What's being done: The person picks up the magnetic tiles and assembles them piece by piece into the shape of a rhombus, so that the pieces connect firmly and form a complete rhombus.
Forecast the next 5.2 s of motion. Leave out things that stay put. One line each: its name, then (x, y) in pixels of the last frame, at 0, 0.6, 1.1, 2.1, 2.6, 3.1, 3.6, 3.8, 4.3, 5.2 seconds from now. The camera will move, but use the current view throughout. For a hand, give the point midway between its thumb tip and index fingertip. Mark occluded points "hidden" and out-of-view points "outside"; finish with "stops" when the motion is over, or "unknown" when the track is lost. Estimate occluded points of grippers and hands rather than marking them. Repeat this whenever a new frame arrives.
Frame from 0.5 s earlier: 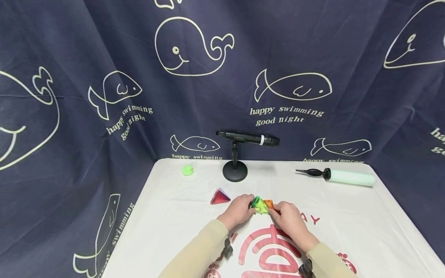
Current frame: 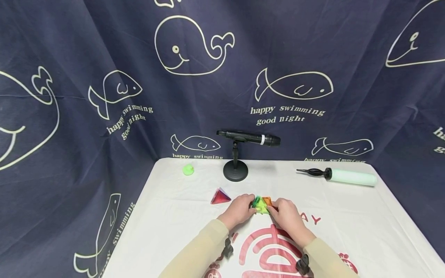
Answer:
left hand: (259, 209) (259, 209) (259, 209) (258, 209) (258, 208) (253, 197) (225, 184) (220, 186) (222, 190) (221, 197)
right hand: (274, 209) (273, 210) (273, 211) (271, 210) (270, 208) (271, 199) (270, 197) (268, 198) (266, 200) (276, 206)

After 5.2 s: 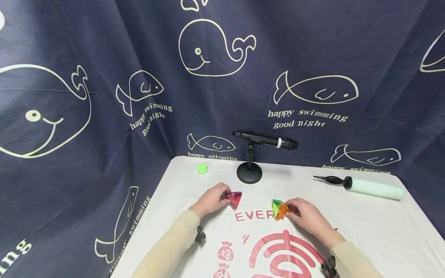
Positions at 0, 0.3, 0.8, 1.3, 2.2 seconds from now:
green, yellow and orange magnetic tile pyramid: (280, 209) (279, 209) (278, 208) (271, 207) (264, 206)
red and purple magnetic tile pyramid: (234, 199) (235, 199) (236, 200) (242, 202) (251, 205)
left hand: (234, 198) (235, 199) (236, 199) (243, 201) (252, 203)
right hand: (290, 211) (290, 211) (287, 210) (280, 208) (273, 208)

